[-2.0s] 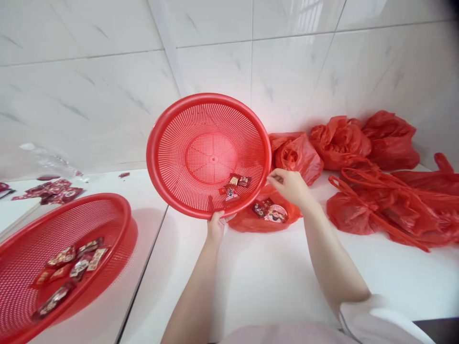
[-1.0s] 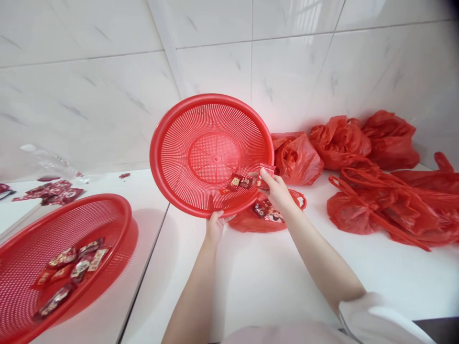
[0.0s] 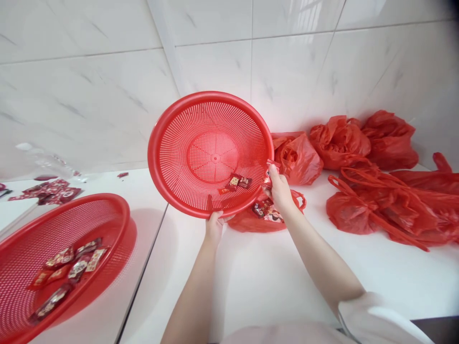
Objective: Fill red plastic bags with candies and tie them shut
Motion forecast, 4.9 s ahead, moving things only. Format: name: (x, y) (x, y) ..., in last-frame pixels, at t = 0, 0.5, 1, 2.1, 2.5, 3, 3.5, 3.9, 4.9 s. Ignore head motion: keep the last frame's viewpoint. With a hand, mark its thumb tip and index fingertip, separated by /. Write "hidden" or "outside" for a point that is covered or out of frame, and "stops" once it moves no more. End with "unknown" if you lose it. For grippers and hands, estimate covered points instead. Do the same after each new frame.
red plastic colander basket: (211, 155) (195, 150) (227, 151) (196, 151) (199, 151) (223, 152) (222, 153) (208, 153) (228, 152)
pink and white wrapped candy: (271, 168) (262, 185) hidden hidden hidden hidden hidden hidden hidden
dark red candy with cream label: (234, 182) (222, 178) (244, 183) (265, 177) (262, 200) hidden hidden hidden hidden
dark brown wrapped candy: (245, 183) (234, 178) (252, 187) (231, 189) (234, 189) (243, 199) (247, 205) (260, 190) hidden
small orange-red wrapped candy: (223, 190) (213, 188) (231, 190) (215, 192) (218, 191) (230, 193) (229, 193) (226, 192) (245, 191)
left hand: (223, 210)/(222, 200) (216, 209)/(211, 198) (230, 213)/(228, 200) (214, 209)/(210, 196) (217, 209)/(215, 200) (227, 212)/(227, 199) (227, 211)/(228, 200) (223, 210)/(223, 200) (229, 212)/(227, 201)
right hand: (270, 165)/(264, 184) (255, 194)/(272, 201) (247, 191)/(246, 175) (259, 184)/(259, 184) (264, 179)/(261, 177) (244, 201)/(241, 199) (248, 208)/(239, 207) (254, 197)/(251, 191) (248, 188)/(244, 183)

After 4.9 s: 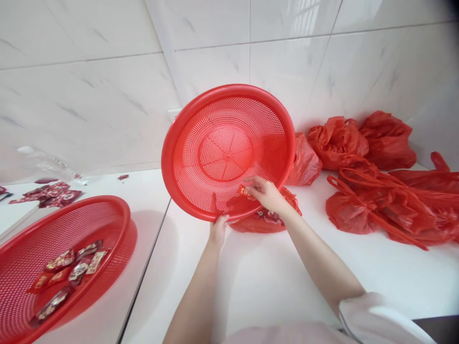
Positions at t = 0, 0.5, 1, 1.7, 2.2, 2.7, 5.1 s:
red plastic colander basket: (228, 153) (212, 153) (214, 154) (219, 160) (260, 125) (270, 110) (59, 250)
red plastic colander basket: (59, 269) (59, 269) (59, 269) (59, 269) (59, 269) (15, 298) (192, 179)
small orange-red wrapped candy: (245, 192) (254, 182) (269, 176) hidden hidden hidden hidden
cream and red candy packet: (96, 262) (96, 262) (96, 262) (96, 262) (96, 262) (90, 266) (200, 191)
left hand: (229, 213)/(227, 202) (223, 211)/(222, 202) (224, 212)/(221, 201) (223, 211)/(226, 204) (154, 238)/(149, 238) (85, 293)/(82, 302) (222, 215)/(222, 216)
right hand: (247, 189)/(244, 183) (256, 178)/(262, 173) (267, 169)/(268, 167) (270, 174)/(270, 177) (301, 156)/(299, 157) (321, 148)/(307, 154) (240, 230)/(237, 232)

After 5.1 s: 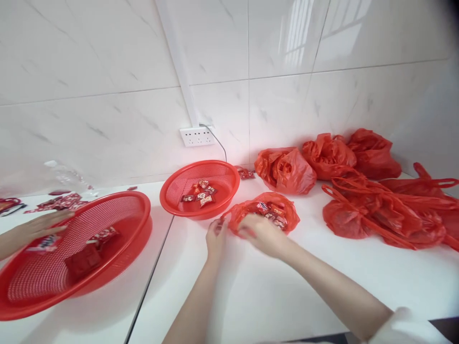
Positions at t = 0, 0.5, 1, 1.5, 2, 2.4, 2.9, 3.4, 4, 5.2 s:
red plastic bag: (264, 215) (265, 205) (257, 245) (248, 228) (242, 223) (246, 215) (252, 229) (256, 214) (258, 217) (410, 191)
left hand: (227, 221)/(226, 222) (222, 194)/(221, 187) (260, 209)/(258, 203) (237, 187)/(246, 192) (241, 196)/(238, 209) (241, 199)/(249, 198) (238, 197)/(254, 195) (215, 196)/(225, 195) (214, 195)/(214, 209) (215, 195)/(213, 195)
right hand: (244, 231)/(241, 234) (300, 177)/(297, 175) (250, 201)/(241, 202) (256, 193)/(255, 190) (260, 214)/(258, 214) (254, 194)/(248, 191) (255, 188)/(254, 196) (291, 165)/(290, 184) (302, 163)/(300, 179) (394, 177)/(388, 180)

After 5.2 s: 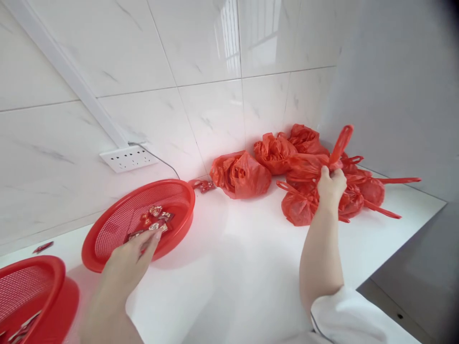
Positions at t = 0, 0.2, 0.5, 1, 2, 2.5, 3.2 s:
bundle of red plastic bags: (240, 175) (240, 175) (240, 175) (243, 177) (242, 211) (229, 216) (236, 181)
left hand: (158, 236)/(160, 233) (164, 235)/(166, 233) (166, 235)/(169, 233) (160, 238)/(164, 236) (213, 242)/(219, 223) unknown
right hand: (324, 168)/(321, 171) (322, 174)/(318, 174) (269, 170)/(266, 170) (219, 185)/(219, 181) (222, 200)/(230, 198) (211, 217)/(208, 210) (195, 221)/(199, 213)

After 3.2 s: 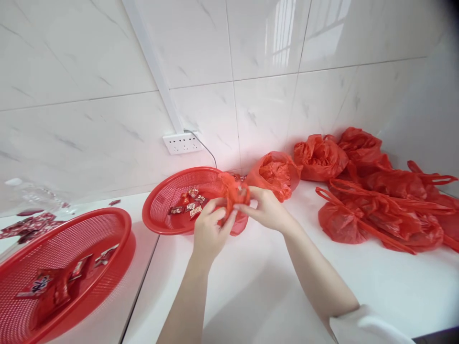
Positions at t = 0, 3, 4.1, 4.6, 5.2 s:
red plastic colander basket: (185, 201) (185, 201) (209, 189) (206, 189) (197, 187)
red plastic bag: (231, 201) (232, 251) stops
cream and red candy packet: (195, 211) (195, 211) hidden (224, 228) (233, 207)
right hand: (240, 205)/(242, 199) (240, 256)/(229, 231) (218, 242)/(213, 224) (228, 240)/(221, 228) (234, 206)/(238, 211)

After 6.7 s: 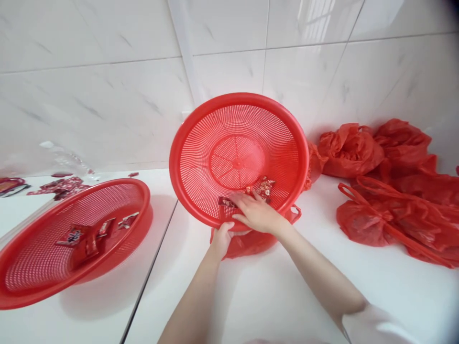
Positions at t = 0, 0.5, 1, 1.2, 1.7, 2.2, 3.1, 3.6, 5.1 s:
red plastic colander basket: (239, 161) (230, 163) (229, 164) (228, 164) (227, 165) (222, 164) (223, 167) (244, 166) (246, 167)
small orange-red wrapped candy: hidden (245, 196) (262, 199) (268, 188) (269, 187) (274, 178) (278, 222) hidden hidden
dark red and white wrapped candy: (222, 202) (228, 204) (229, 204) (228, 204) (228, 204) (225, 203) (225, 203) (234, 210) (262, 234)
right hand: (234, 213)/(229, 196) (244, 194)/(238, 190) (253, 181)/(250, 176) (264, 173)/(258, 176) (265, 173)/(261, 175) (264, 175)/(260, 167) (266, 207)/(262, 208) (237, 213)/(227, 209) (237, 210)/(226, 203)

